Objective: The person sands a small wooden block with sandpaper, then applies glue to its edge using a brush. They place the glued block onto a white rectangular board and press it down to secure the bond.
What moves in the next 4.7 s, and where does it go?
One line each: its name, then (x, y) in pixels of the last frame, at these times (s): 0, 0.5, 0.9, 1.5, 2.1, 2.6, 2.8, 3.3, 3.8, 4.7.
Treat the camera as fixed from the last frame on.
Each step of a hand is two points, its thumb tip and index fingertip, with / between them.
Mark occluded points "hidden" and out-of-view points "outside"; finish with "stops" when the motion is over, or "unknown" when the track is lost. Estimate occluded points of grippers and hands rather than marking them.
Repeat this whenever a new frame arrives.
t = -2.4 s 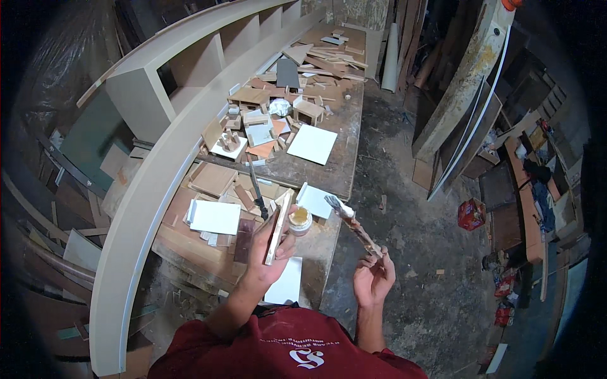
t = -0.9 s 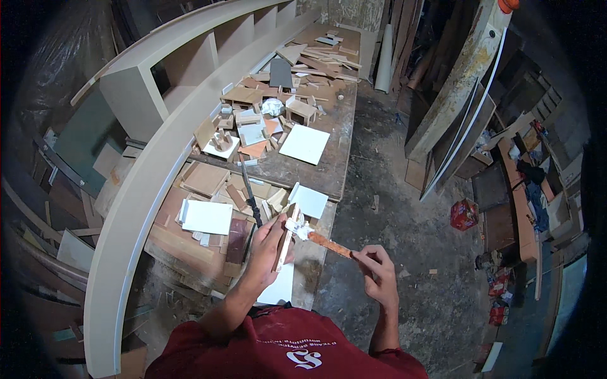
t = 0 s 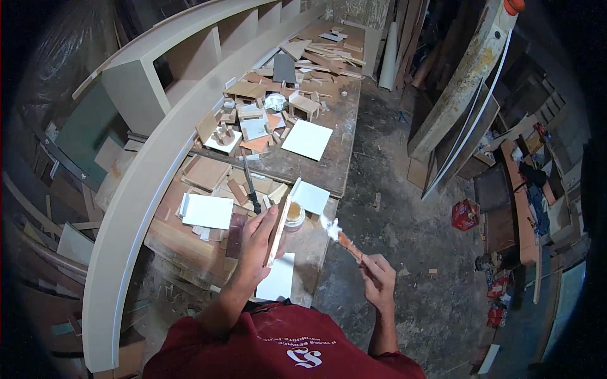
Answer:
small flat wooden block: (279, 230) (284, 237) (283, 238) (285, 238) (286, 238) (289, 242) (287, 244) (286, 245) (287, 242) (286, 237)
wooden glue applicator stick: (347, 244) (319, 242) (324, 248) (326, 243) (317, 260) (328, 247) (335, 233) (335, 236) (321, 257) (316, 268)
left hand: (272, 210)/(289, 212) (279, 214)/(291, 221) (279, 213)/(296, 214) (280, 213)/(298, 213) (282, 209)/(295, 219) (285, 215)/(296, 227) (287, 219)/(296, 224) (284, 217)/(297, 227) (284, 215)/(297, 223) (282, 216)/(297, 222)
right hand: (363, 270)/(360, 254) (348, 270)/(344, 252) (354, 270)/(348, 256) (356, 272)/(350, 255) (357, 279)/(346, 264) (366, 271)/(355, 255) (370, 266)/(361, 247) (369, 270)/(360, 251) (366, 274)/(355, 258) (360, 284)/(345, 272)

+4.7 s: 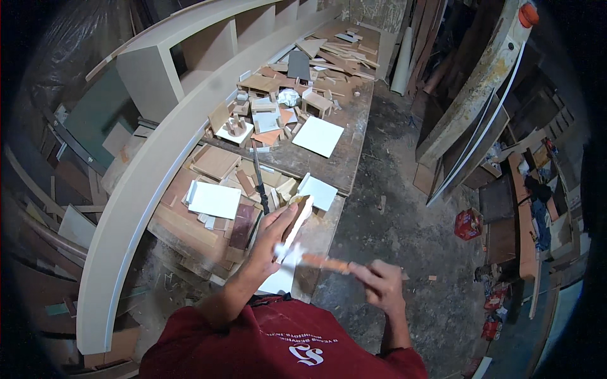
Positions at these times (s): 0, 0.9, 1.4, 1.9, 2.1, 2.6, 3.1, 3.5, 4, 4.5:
small flat wooden block: (294, 228) (293, 226) (291, 223) (287, 220) (286, 220) (284, 220) (289, 220) (295, 226) (291, 230) (288, 232)
wooden glue applicator stick: (321, 262) (323, 253) (318, 268) (334, 242) (332, 240) (306, 267) (318, 247) (336, 242) (340, 243) (331, 267)
left hand: (292, 206)/(306, 214) (287, 203)/(301, 204) (286, 202)/(297, 202) (288, 208)/(301, 198) (284, 208)/(300, 197) (284, 210)/(305, 200) (287, 209)/(301, 200) (287, 205)/(300, 203) (283, 205)/(290, 203) (284, 207)/(290, 207)
right hand: (364, 281)/(350, 267) (365, 281)/(352, 265) (367, 281)/(353, 266) (366, 271)/(360, 252) (357, 274)/(354, 251) (346, 286)/(335, 267) (354, 276)/(345, 258) (371, 265)/(364, 252) (381, 267)/(372, 250) (387, 280)/(368, 261)

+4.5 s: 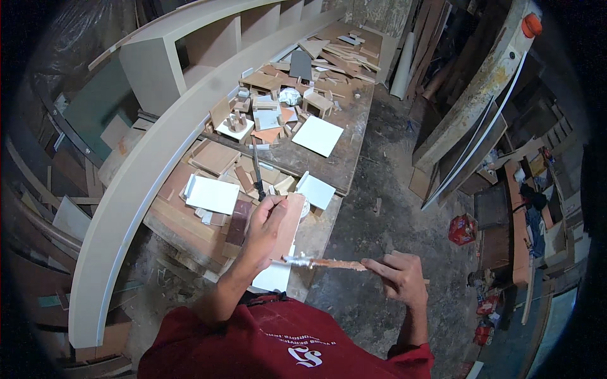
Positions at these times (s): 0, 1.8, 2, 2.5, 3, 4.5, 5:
small flat wooden block: (287, 227) (291, 232) (287, 231) (290, 232) (289, 231) (270, 238) (239, 252)
wooden glue applicator stick: (329, 263) (328, 248) (340, 236) (344, 230) (340, 240) (337, 224) (312, 199)
left hand: (284, 202)/(290, 203) (288, 207)/(295, 207) (285, 207)/(291, 207) (287, 208)/(291, 208) (283, 206)/(291, 207) (269, 218)/(274, 226) (232, 235)/(241, 237)
right hand: (384, 278)/(366, 258) (370, 265)/(363, 252) (375, 258)/(372, 245) (379, 252)/(374, 243) (368, 264)/(367, 244) (356, 253)/(360, 235) (332, 199)/(332, 202)

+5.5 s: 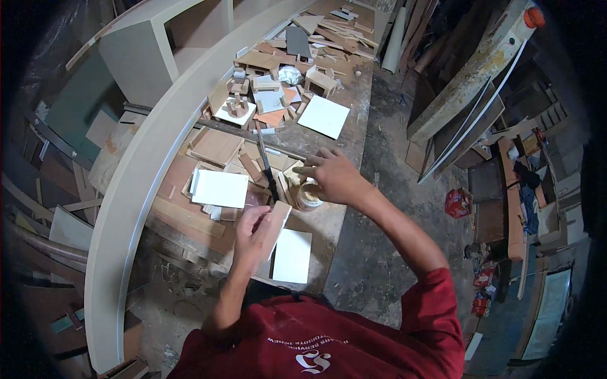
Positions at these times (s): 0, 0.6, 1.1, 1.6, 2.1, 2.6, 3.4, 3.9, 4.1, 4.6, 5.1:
small flat wooden block: (273, 230) (298, 222) (295, 228) (295, 238) (295, 236) (296, 234) (295, 225) (295, 228) (294, 230) stops
wooden glue applicator stick: (310, 188) (323, 181) stops
left hand: (270, 217)/(268, 210) (287, 226)/(289, 213) (278, 228)/(280, 223) (278, 241)/(278, 234) (278, 236)/(282, 229) (279, 226)/(278, 225) (278, 221)/(278, 220) (277, 226)/(278, 221) (277, 228)/(277, 223) (277, 235)/(277, 226) (277, 238)/(277, 230)
right hand: (308, 187)/(301, 175) (322, 225)/(321, 220) (314, 237)/(314, 230) (314, 245)/(315, 239) (315, 243)/(312, 237) (316, 234)/(313, 231) (316, 227)/(316, 223) (315, 233)/(316, 230) (314, 236)/(315, 232) (311, 240)/(312, 232) (310, 242)/(310, 234)

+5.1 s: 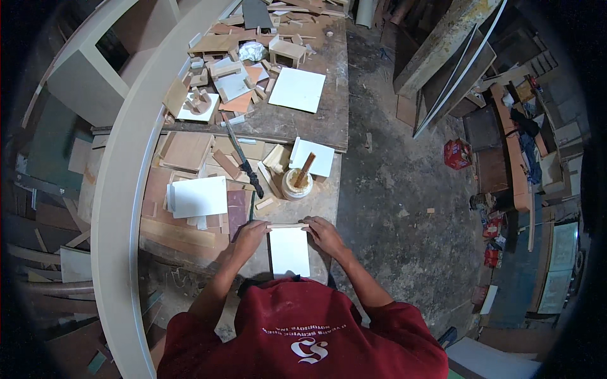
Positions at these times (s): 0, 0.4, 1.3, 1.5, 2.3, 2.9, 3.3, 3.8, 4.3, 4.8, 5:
left hand: (270, 232)/(269, 224) (270, 232)/(269, 226) (268, 231)/(268, 226) (267, 232)/(268, 227) (267, 233)/(269, 227) (266, 233)/(269, 227) (268, 233)/(268, 229) (262, 232)/(257, 214) unknown

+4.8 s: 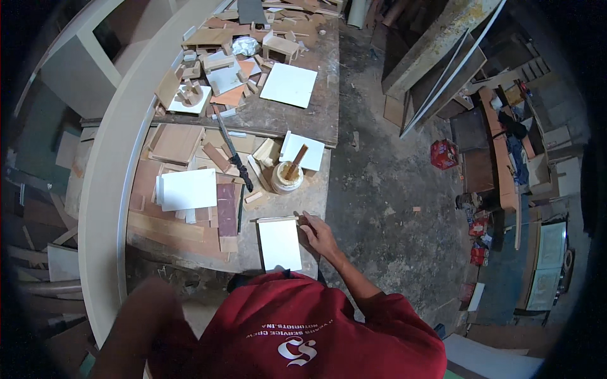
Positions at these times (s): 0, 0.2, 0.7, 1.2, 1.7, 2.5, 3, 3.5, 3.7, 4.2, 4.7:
left hand: outside (188, 207)/(182, 196) (265, 220)/(261, 219) (267, 229)/(266, 223) (266, 231)/(265, 226) (270, 231)/(268, 227) (270, 226)/(259, 212) (268, 224)/(267, 215) (267, 224)/(266, 216) (266, 225)/(264, 216) (262, 218)/(264, 221)
right hand: (303, 227)/(303, 212) (302, 221)/(301, 210) (294, 218)/(291, 212) (299, 227)/(295, 222) (298, 232)/(295, 222) (293, 231)/(291, 222) (293, 219)/(294, 212) (295, 223)/(293, 213) (296, 222)/(293, 214) (295, 222)/(292, 212) (295, 216)/(290, 218)

